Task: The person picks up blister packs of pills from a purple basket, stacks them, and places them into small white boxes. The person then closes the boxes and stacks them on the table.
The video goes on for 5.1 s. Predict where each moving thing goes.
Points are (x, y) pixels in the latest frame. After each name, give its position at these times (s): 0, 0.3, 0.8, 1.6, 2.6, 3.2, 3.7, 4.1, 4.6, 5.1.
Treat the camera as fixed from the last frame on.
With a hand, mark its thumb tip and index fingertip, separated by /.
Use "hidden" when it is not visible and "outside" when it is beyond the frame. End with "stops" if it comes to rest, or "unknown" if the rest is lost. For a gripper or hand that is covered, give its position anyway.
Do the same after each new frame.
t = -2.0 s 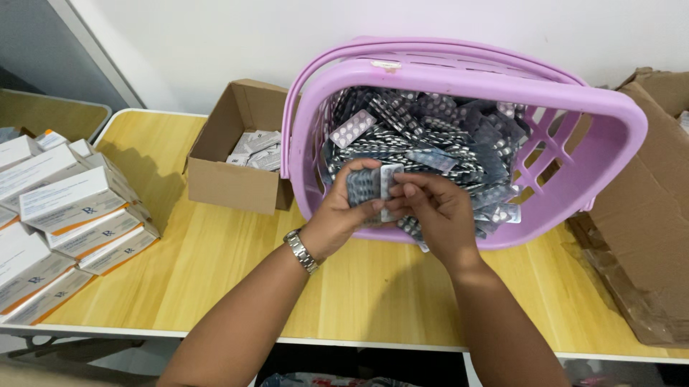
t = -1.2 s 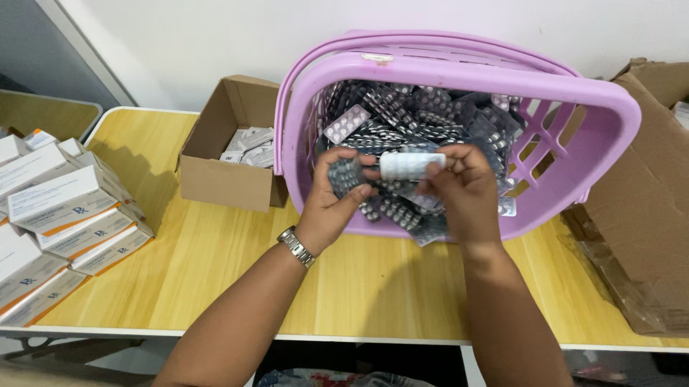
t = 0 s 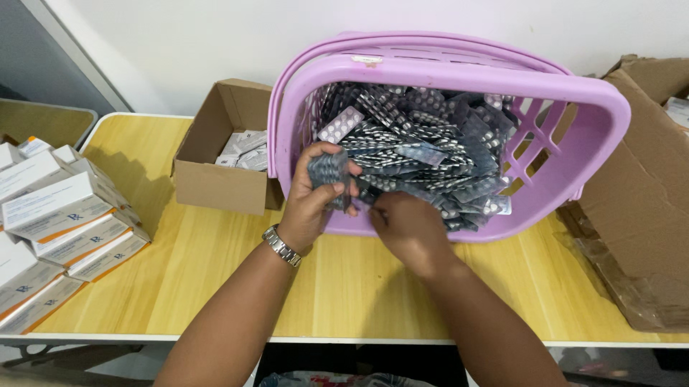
stack of silver blister packs: (329, 175) (322, 169) (330, 170) (361, 195) (356, 184) (355, 185) (354, 187) (368, 196) (373, 202) (374, 203)
silver blister pack: (371, 196) (386, 175) (388, 164) (381, 208) hidden hidden hidden hidden hidden hidden
silver blister pack: hidden hidden hidden hidden (452, 153) (406, 171) hidden hidden hidden hidden
left hand: (341, 185)/(335, 149) (347, 188)/(327, 142) (349, 184)/(331, 145) (375, 206)/(374, 164) (374, 198)/(362, 151) (377, 205)/(366, 154) (372, 200)/(364, 165) (381, 215)/(364, 169) (386, 224)/(370, 171) (388, 224)/(371, 172)
right hand: (371, 214)/(377, 214) (404, 178)/(403, 172) (405, 175)/(404, 170) (383, 190)/(386, 177) (464, 152)/(467, 142) (423, 172)/(428, 156) (373, 194)/(367, 188) (413, 198)/(396, 189) (407, 202)/(394, 197) (385, 207)/(397, 199)

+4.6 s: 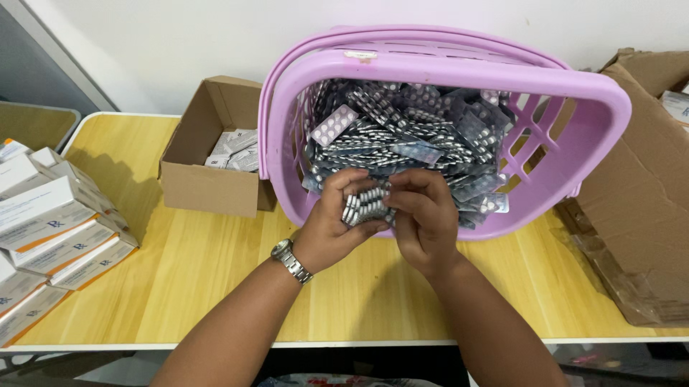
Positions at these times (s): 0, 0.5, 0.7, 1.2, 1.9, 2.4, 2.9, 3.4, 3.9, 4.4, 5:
stack of silver blister packs: (367, 205) (368, 207) (369, 207) (366, 208) (369, 204) (374, 215) (430, 275) (647, 208) (639, 204) (642, 192) (365, 173)
small white and orange medicine box: hidden hidden hidden hidden hidden hidden hidden hidden hidden outside (484, 251)
left hand: (381, 228)/(364, 174) (384, 228)/(365, 175) (382, 229)/(366, 175) (382, 230)/(365, 175) (374, 225)/(362, 169) (379, 230)/(370, 182) (433, 298)/(446, 277) (686, 225)/(674, 196) (651, 190)/(656, 190) (662, 175)/(656, 173) (383, 181)/(373, 133)
right hand: (403, 205)/(389, 200) (380, 211)/(392, 203) (386, 210)/(395, 199) (389, 213)/(380, 206) (369, 221)/(360, 207) (360, 236)/(373, 198) outside outside (685, 178)/(684, 169) outside (499, 247)/(471, 232)

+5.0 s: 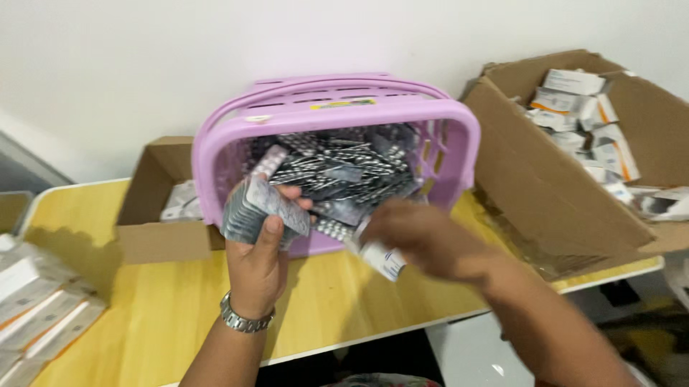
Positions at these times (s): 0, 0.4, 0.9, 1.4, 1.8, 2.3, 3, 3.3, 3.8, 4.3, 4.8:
stack of silver blister packs: (262, 213) (228, 233) (231, 241) (221, 238) (223, 240) (251, 244) (261, 260) (265, 262) (264, 260) (263, 264) (278, 260)
small white and orange medicine box: (379, 255) (270, 267) (278, 267) (271, 268) (274, 262) (275, 270) (286, 284) (288, 284) (283, 284) (283, 286) (275, 289)
left hand: (274, 217)/(266, 178) (243, 232)/(234, 203) (251, 238)/(230, 215) (241, 234)/(219, 216) (238, 235)/(221, 215) (264, 250)/(265, 218) (269, 276)/(281, 240) (271, 281)/(287, 246) (280, 279)/(281, 245) (277, 287)/(284, 254) (293, 280)/(291, 248)
right hand: (391, 248)/(366, 241) (269, 260)/(272, 253) (284, 263)/(276, 261) (265, 290)/(274, 266) (266, 283)/(266, 241) (264, 291)/(258, 243) (292, 300)/(278, 258) (293, 302)/(285, 274) (292, 303)/(274, 270) (289, 292)/(269, 263) (279, 295)/(282, 209)

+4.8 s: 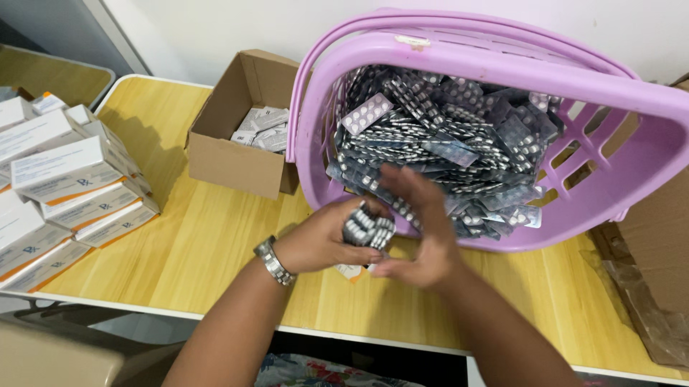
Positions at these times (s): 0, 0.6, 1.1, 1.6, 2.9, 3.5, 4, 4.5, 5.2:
stack of silver blister packs: (368, 229) (398, 224) (401, 234) (388, 232) hidden (380, 231) (380, 232) (384, 240) (390, 253)
small white and orange medicine box: (356, 261) (377, 257) (374, 244) (372, 232) hidden (379, 230) (377, 232) (369, 229) (391, 252)
folded paper leaflet: hidden hidden hidden hidden hidden hidden hidden (233, 127) (435, 251)
left hand: (381, 259)/(386, 221) (380, 271)/(373, 198) (381, 263)/(378, 188) (378, 255)/(367, 180) (376, 251)/(384, 223) (374, 259)/(377, 205) (376, 262)/(378, 208) (373, 255)/(377, 200) (376, 273)/(391, 202)
right hand: (369, 275)/(403, 173) (387, 228)/(389, 203) (393, 237)/(383, 207) (373, 260)/(364, 204) (306, 233)/(300, 221) (245, 128)/(248, 124) (246, 134)/(249, 132) (188, 87)/(195, 49) (436, 263)/(436, 255)

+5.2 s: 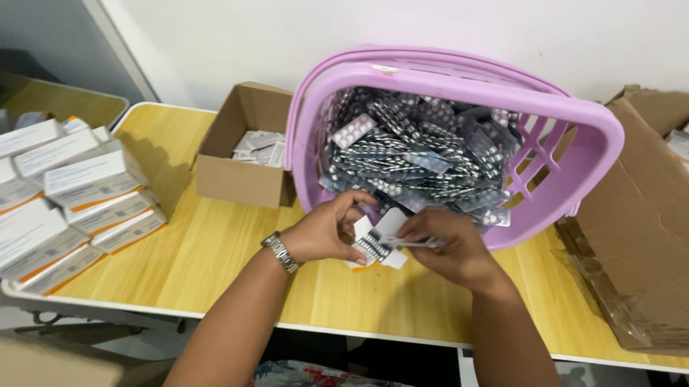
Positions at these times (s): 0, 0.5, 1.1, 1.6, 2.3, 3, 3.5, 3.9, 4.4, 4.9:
stack of silver blister packs: (375, 246) hidden hidden hidden (381, 260) (382, 262) (377, 255) (389, 227) hidden hidden
small white and orange medicine box: (376, 245) (377, 251) (377, 251) (374, 251) (379, 254) (376, 258) (374, 250) (382, 232) (386, 242) (373, 244)
folded paper leaflet: (412, 241) (392, 247) (386, 242) (378, 242) (386, 246) (378, 249) hidden hidden hidden hidden
left hand: (363, 264)/(374, 203) (367, 270)/(377, 205) (367, 270)/(376, 201) (368, 274)/(381, 204) (368, 274)/(382, 204) (369, 275)/(386, 204) (368, 269)/(376, 206) (374, 246)/(377, 217) (380, 261)/(367, 220) (379, 253)/(361, 216)
right hand: (413, 252)/(412, 244) (403, 253)/(399, 247) (398, 247)/(393, 243) (392, 250)/(381, 244) (403, 253)/(404, 250) (383, 256)/(381, 248) (393, 254)/(378, 248) (418, 237)/(417, 227) (387, 235)/(401, 206) (383, 241)/(380, 235)

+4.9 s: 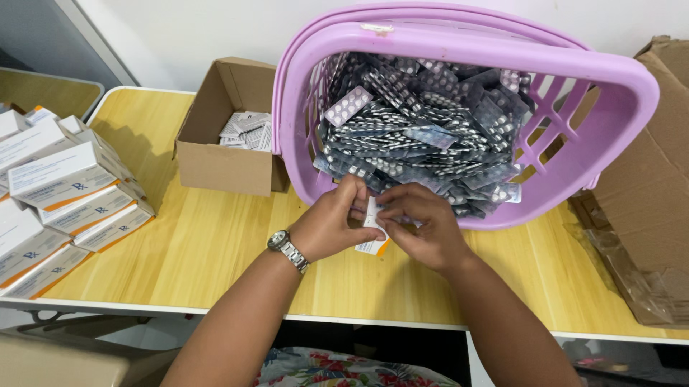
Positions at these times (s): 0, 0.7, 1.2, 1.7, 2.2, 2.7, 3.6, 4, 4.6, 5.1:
small white and orange medicine box: (375, 228) (373, 226) (376, 224) (311, 237) (95, 219) outside outside hidden hidden hidden
left hand: (382, 237)/(361, 198) (393, 260)/(381, 196) (417, 352)/(407, 273) (285, 364)/(239, 294) (17, 344)/outside outside (74, 236)/(52, 231) (452, 247)/(439, 230) (587, 208)/(581, 193) (561, 238)/(586, 213)
right hand: (385, 225)/(382, 218) (383, 228)/(381, 219) (372, 236)/(378, 221) (314, 245)/(327, 232) (105, 197)/(116, 181) outside (179, 217)/(160, 217) (544, 155)/(552, 158) outside outside

